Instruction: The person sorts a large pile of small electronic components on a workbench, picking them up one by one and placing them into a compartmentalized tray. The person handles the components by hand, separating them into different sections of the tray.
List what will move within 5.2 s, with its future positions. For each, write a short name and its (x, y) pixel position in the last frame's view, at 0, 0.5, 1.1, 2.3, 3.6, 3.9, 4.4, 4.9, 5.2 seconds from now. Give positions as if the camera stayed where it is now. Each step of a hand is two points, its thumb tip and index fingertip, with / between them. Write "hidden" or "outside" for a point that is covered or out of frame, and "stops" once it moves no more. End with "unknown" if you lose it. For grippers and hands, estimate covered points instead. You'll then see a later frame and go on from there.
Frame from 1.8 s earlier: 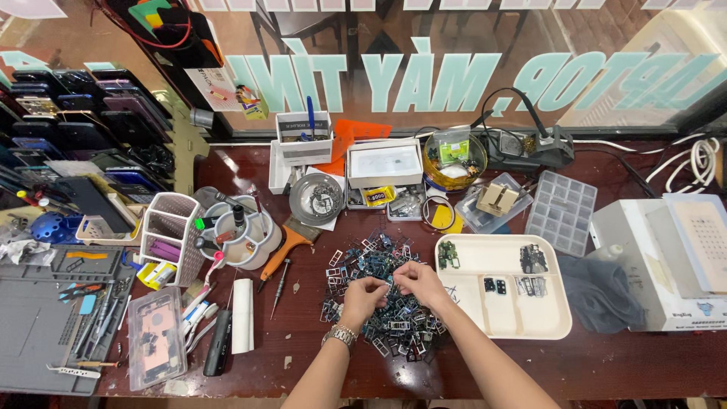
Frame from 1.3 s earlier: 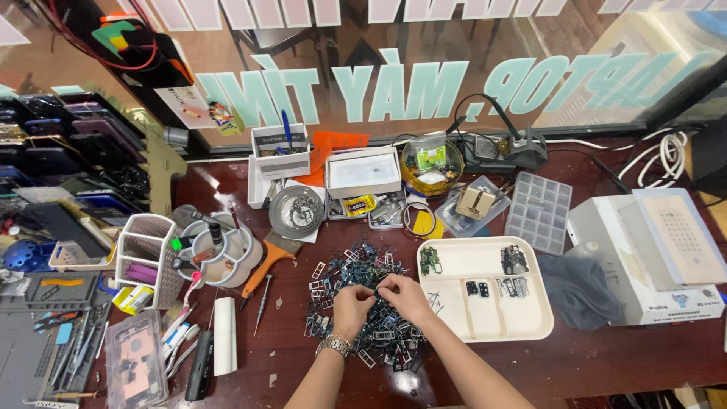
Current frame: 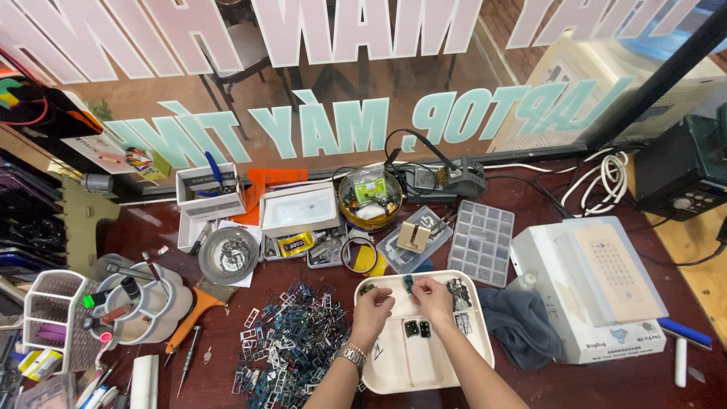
dark metallic SIM card tray: hidden hidden hidden hidden hidden hidden (318, 328) (361, 321) (424, 322)
left hand: (392, 300)/(390, 292) (392, 303)/(392, 300) (358, 312)/(361, 309) (312, 320)/(315, 317) (305, 362)/(304, 346) (300, 335)/(302, 332) (312, 330)/(314, 326) (359, 318)/(360, 316) (418, 320)/(418, 312)
right hand: (414, 287)/(413, 286) (419, 292)/(423, 284) (412, 300)/(399, 286) (341, 317)/(340, 311) (333, 345)/(337, 343) (333, 335)/(334, 336) (331, 328)/(331, 328) (366, 325)/(363, 318) (427, 327)/(427, 324)

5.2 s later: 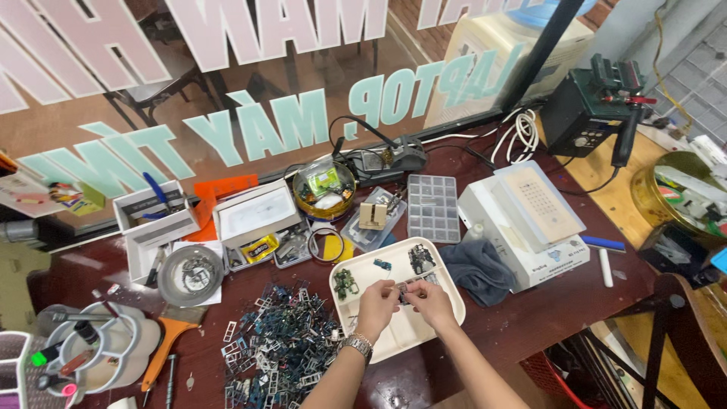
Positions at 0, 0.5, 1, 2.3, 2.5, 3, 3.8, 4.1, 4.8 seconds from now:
dark metallic SIM card tray: (402, 291) (419, 286) hidden (418, 290) stops
pink SIM card tray: hidden hidden hidden hidden hidden (318, 324) (361, 304) (408, 293) (438, 281)
left hand: (397, 291)/(396, 285) (413, 299)/(416, 291) (387, 297)/(393, 291) (281, 336)/(282, 331) (286, 334)/(286, 329) (313, 325)/(316, 323) (359, 310)/(359, 308) (402, 295)/(399, 286) (435, 301)/(437, 283)
right hand: (406, 296)/(406, 293) (425, 290)/(425, 283) (395, 284)/(399, 286) (308, 317)/(304, 307) (307, 322)/(309, 314) (319, 317)/(318, 318) (368, 309)/(368, 306) (417, 295)/(417, 294) (443, 285)/(444, 279)

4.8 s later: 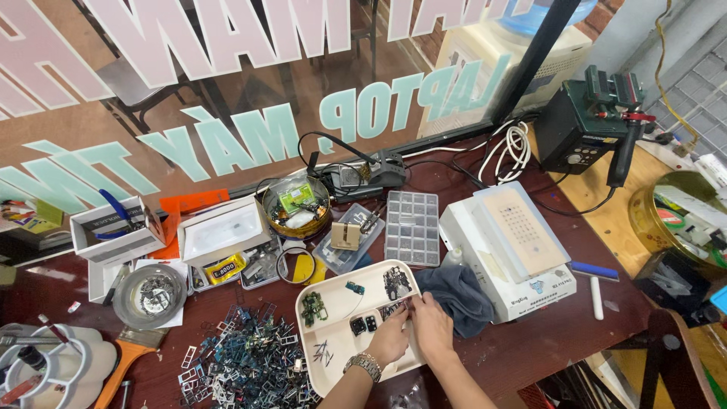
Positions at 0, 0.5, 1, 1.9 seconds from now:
left hand: (407, 326)/(411, 307) (363, 319)/(370, 315) (274, 346)/(280, 340) (251, 363)/(255, 356)
right hand: (415, 311)/(416, 304) (375, 314)/(378, 314) (302, 346)/(304, 340) (280, 350)/(281, 348)

